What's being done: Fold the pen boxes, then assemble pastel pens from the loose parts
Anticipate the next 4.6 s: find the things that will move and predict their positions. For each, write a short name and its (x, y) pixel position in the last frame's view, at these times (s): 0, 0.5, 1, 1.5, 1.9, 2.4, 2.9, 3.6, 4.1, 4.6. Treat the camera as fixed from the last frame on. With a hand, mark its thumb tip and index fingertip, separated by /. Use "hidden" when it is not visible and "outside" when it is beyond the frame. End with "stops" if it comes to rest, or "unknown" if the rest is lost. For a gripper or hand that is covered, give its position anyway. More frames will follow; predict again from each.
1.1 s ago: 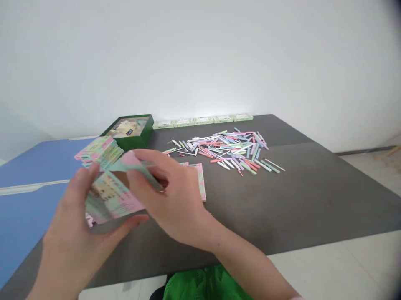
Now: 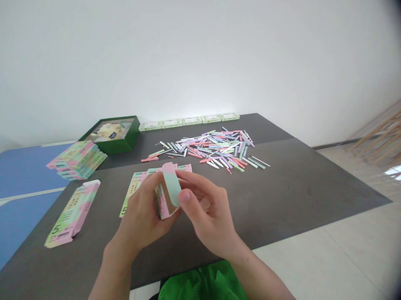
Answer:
pastel pink and green pen box: (167, 193) (168, 190) (166, 190) (164, 191) (166, 191) (171, 193) (162, 197) (159, 202) (158, 196) (116, 192)
left hand: (175, 198)/(168, 171) (176, 197)/(165, 161) (170, 193)/(156, 158) (164, 191)/(162, 159) (169, 194)/(164, 160) (169, 196)/(165, 160) (161, 194)/(161, 163) (158, 200)/(147, 168) (169, 200)/(172, 172) (132, 246)/(119, 187)
right hand: (177, 196)/(170, 175) (165, 206)/(165, 175) (178, 189)/(169, 179) (174, 194)/(165, 179) (180, 196)/(170, 184) (182, 180)/(169, 177) (169, 204)/(164, 177) (157, 201)/(157, 170) (164, 220)/(166, 190) (177, 197)/(168, 197)

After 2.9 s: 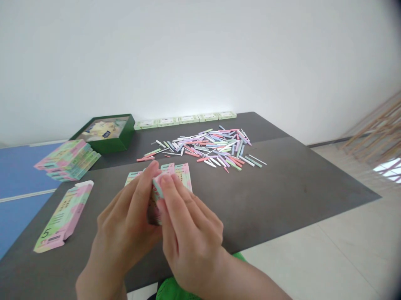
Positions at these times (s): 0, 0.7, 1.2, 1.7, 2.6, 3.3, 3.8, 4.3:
pastel pink and green pen box: (157, 198) (152, 203) (153, 197) (108, 194) (104, 197) (110, 190) (106, 198) (106, 198)
left hand: (157, 195)/(156, 163) (154, 200)/(141, 168) (165, 200)/(168, 171) (126, 250)/(112, 188) (110, 187)/(102, 186) (117, 196)/(113, 189) unknown
right hand: (165, 206)/(159, 177) (152, 203)/(152, 169) (160, 221)/(162, 190) (174, 197)/(165, 197) (153, 223)/(157, 248) (185, 180)/(183, 178) (191, 179)/(185, 180) (135, 217)/(134, 197)

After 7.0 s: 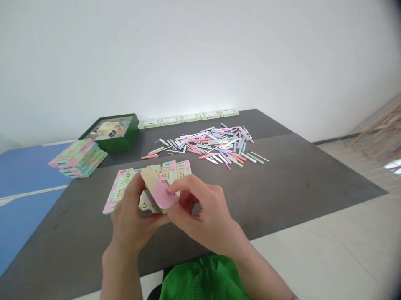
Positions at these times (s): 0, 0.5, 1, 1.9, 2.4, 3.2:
pastel pink and green pen box: (155, 192) (155, 194) (153, 195) (153, 191) (145, 199) (106, 192)
left hand: (172, 201)/(143, 168) (171, 195)/(145, 159) (175, 201)/(135, 158) (156, 194)/(142, 162) unknown
right hand: (169, 210)/(166, 199) (165, 179)/(162, 174) (165, 193)/(159, 187) (157, 203)/(160, 177) (150, 184)/(147, 167) (140, 205)/(142, 204)

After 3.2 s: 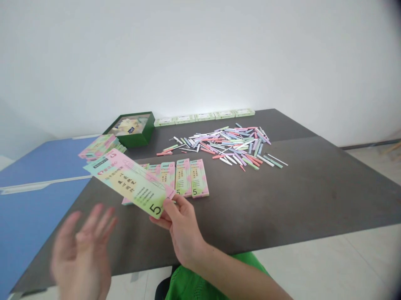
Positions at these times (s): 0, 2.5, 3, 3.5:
right hand: (160, 198)/(160, 197) (206, 155)/(207, 150) (219, 192)/(221, 197) (235, 215)/(240, 224)

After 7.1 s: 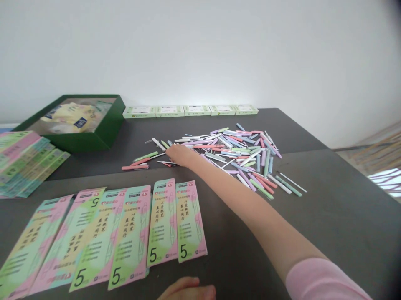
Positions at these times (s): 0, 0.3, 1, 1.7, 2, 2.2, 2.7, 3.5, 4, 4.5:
pink pen barrel: hidden (184, 261) (206, 226) (210, 230) (212, 231) (215, 233) (200, 234) (225, 193) (218, 201) (211, 207)
tiny pen spring: hidden (165, 149) (241, 218) (248, 229) hidden hidden hidden hidden hidden hidden
right hand: (168, 164)/(167, 156) (169, 149)/(171, 152) (271, 211)/(253, 220) (257, 224)/(295, 267) unknown

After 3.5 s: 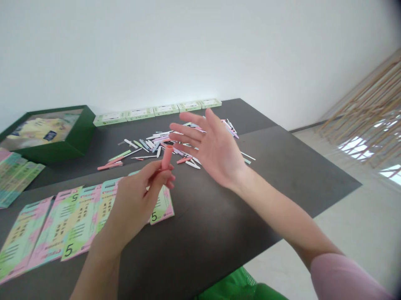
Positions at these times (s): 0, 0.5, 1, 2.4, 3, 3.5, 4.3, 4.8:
pink pen barrel: (165, 163) (163, 169) (161, 176) (159, 191) hidden hidden (152, 192) (158, 188)
tiny pen spring: hidden hidden hidden hidden (170, 192) (169, 190) (172, 184) hidden
right hand: (205, 105)/(180, 119) (179, 155)/(174, 151) (182, 158)/(180, 155) (182, 156)/(174, 157) (173, 185)/(167, 206) (173, 176)/(174, 189) (186, 179)/(173, 184) (171, 180)/(179, 189)

